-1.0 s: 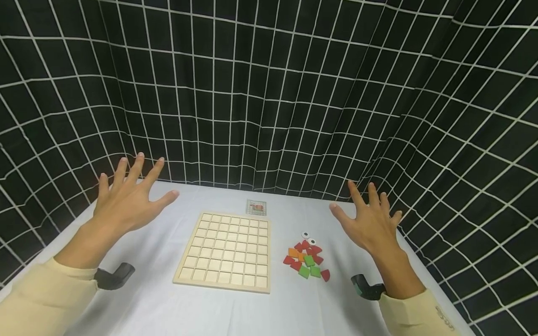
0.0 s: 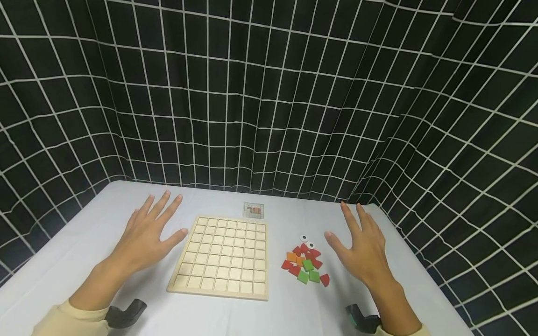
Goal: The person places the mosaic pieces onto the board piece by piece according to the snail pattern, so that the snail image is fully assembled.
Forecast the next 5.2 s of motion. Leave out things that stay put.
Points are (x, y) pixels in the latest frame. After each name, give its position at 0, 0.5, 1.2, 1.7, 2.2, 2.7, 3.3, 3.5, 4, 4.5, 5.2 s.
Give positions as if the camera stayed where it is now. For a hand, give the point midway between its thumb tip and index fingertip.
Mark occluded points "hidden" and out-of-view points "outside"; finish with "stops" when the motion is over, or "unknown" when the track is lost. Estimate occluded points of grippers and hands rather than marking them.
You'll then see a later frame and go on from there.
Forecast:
red quarter-circle mosaic piece: (317, 264) (317, 264) (317, 264) (317, 264) (317, 264) (317, 264) (317, 262) (318, 262) (324, 255) (297, 241) (265, 227)
left hand: (188, 212) (194, 225) (190, 235) (193, 246) unknown
right hand: (341, 219) (336, 234) (335, 246) (332, 264) (328, 266) (325, 265) (321, 265) (321, 265) (325, 256) (299, 243) (268, 229)

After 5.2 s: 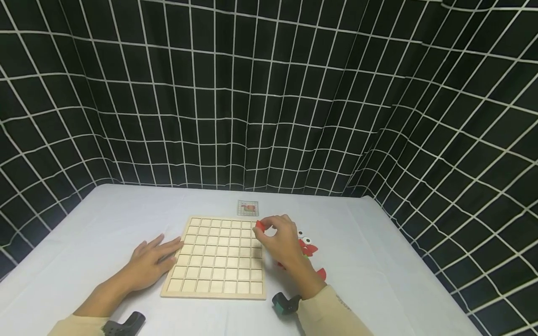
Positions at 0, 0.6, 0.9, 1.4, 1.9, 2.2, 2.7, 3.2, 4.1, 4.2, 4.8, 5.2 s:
red quarter-circle mosaic piece: (260, 226) (248, 233) (247, 238) (246, 239) stops
right hand: (263, 227) (251, 234) (250, 240) (248, 241) (248, 241) (249, 241) (256, 232) (291, 230) (330, 255) (332, 258) (324, 276) (328, 275)

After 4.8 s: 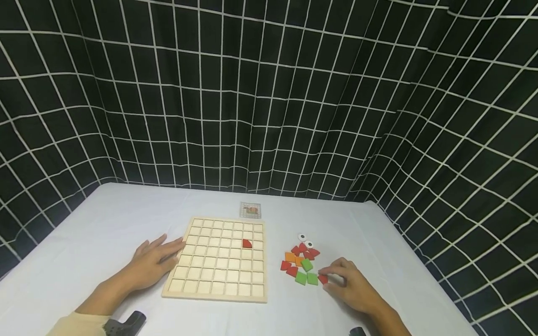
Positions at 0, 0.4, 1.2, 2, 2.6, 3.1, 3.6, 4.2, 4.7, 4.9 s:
red quarter-circle mosaic piece: (324, 279) (329, 276) (297, 249) (252, 242) (248, 249) (247, 251) stops
right hand: (326, 280) (330, 279) (299, 252) (252, 243) (249, 250) (247, 252) (248, 252) (250, 248) (282, 235) (292, 237)

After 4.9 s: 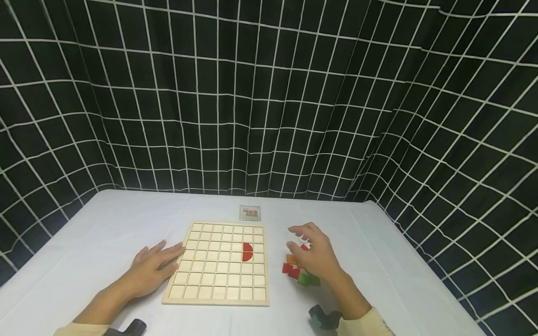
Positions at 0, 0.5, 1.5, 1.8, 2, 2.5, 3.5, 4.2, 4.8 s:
orange square mosaic piece: (299, 262) (299, 262) (299, 262) (301, 255) (299, 247) (269, 234) (238, 235) (236, 243) (236, 245)
right hand: (292, 238) (304, 258) (305, 264) (306, 257) (302, 250) (273, 237) (242, 236) (240, 243) (240, 246)

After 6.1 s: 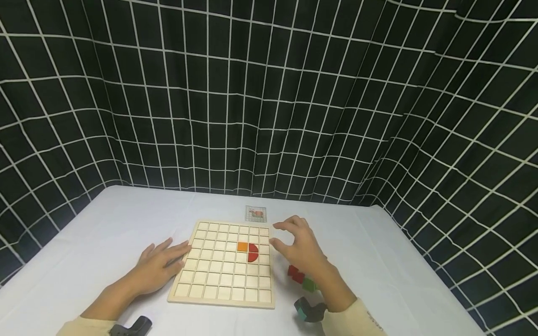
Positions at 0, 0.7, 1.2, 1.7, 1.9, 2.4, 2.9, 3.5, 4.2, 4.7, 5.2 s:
orange square mosaic piece: (296, 261) (296, 261) (296, 261) (295, 261) (296, 261) (297, 254) (295, 245) (273, 239) (248, 241) (243, 250) (242, 255)
right hand: (277, 234) (305, 242) (305, 260) (302, 263) (301, 262) (304, 257) (301, 248) (278, 241) (254, 242) (249, 251) (247, 256)

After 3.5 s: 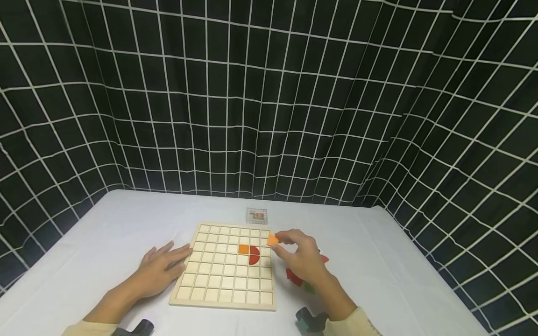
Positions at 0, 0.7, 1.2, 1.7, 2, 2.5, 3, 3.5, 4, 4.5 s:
orange square mosaic piece: (273, 241) (248, 243) (244, 252) (243, 257) stops
right hand: (279, 243) (255, 244) (250, 253) (248, 258) (248, 259) (248, 260) (258, 249) (283, 245) (306, 252) (311, 274)

